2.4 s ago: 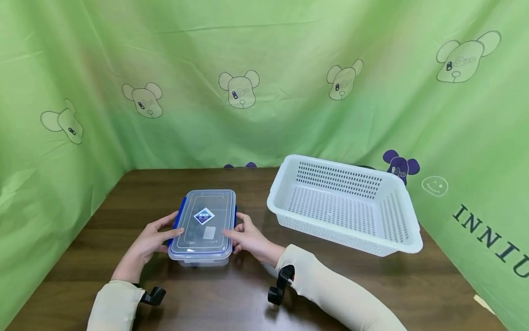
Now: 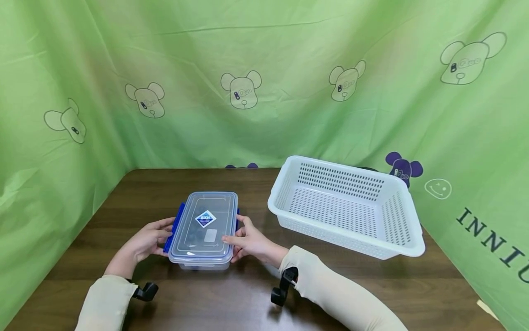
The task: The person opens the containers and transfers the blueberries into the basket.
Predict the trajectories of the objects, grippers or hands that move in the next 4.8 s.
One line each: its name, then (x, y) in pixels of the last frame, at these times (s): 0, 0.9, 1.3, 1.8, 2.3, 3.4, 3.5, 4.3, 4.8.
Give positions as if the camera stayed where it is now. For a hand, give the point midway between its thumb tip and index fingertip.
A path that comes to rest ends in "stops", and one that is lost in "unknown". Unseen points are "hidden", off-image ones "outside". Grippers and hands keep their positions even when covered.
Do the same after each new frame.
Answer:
clear plastic lid with diamond sticker: (206, 225) (206, 225) (205, 225) (201, 217) (174, 222) (119, 261) (120, 263) (124, 271) (124, 271)
left hand: (189, 227) (192, 228) (194, 229) (189, 223) (159, 225) (104, 271) (107, 272) (104, 265) (141, 229)
right hand: (244, 227) (248, 229) (246, 231) (244, 220) (219, 225) (158, 266) (155, 269) (164, 274) (193, 230)

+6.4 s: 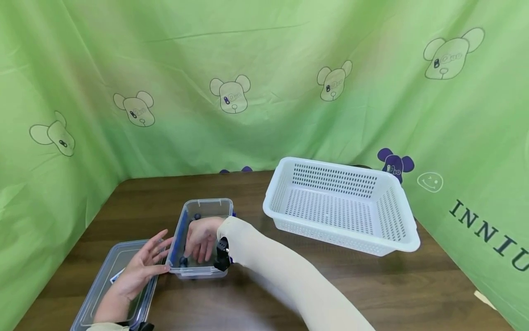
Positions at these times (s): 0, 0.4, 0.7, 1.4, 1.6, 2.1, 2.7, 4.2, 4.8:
blueberry: (184, 262) (184, 262) (189, 268) (193, 270) (192, 261) (201, 233) (250, 184) (302, 207) (302, 207)
right hand: (200, 255) (198, 258) (202, 264) (204, 266) (205, 259) (215, 231) (265, 182) (321, 199) (296, 173)

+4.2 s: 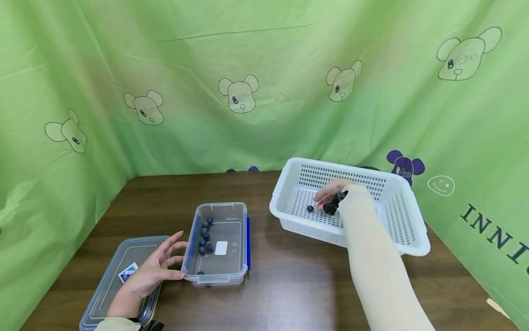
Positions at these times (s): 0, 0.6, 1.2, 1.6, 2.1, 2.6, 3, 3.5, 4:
right hand: (328, 200) (303, 174) (256, 194) (235, 241) (231, 266) (232, 276) (235, 275) (219, 264) (214, 276)

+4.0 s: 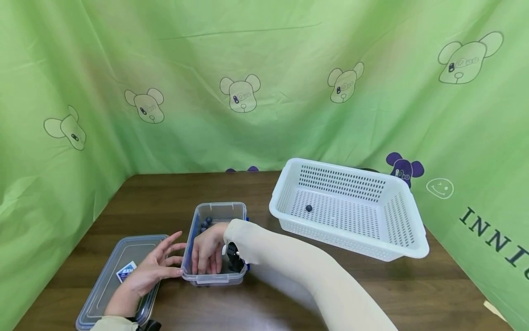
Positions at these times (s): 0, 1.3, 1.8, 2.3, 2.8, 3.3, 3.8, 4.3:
blueberry: hidden (211, 252) (235, 210) (279, 189) (313, 200) (310, 213) stops
right hand: (213, 275) (222, 248) (248, 208) (292, 188) (326, 201) (335, 210) (327, 200) (300, 178)

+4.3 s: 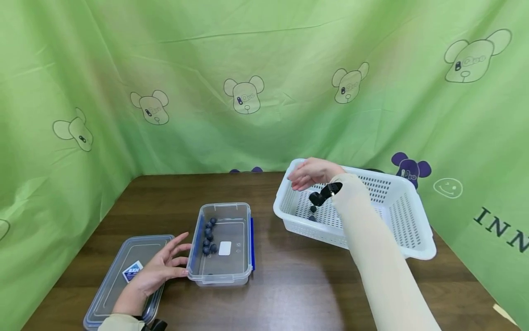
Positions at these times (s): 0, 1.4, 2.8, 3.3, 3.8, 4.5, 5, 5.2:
blueberry: (211, 274) hidden hidden (214, 257) (226, 226) (273, 186) (310, 189) (318, 198)
right hand: (304, 180) (219, 260) (222, 277) (224, 255) (239, 223) (287, 184) (324, 188) (331, 197)

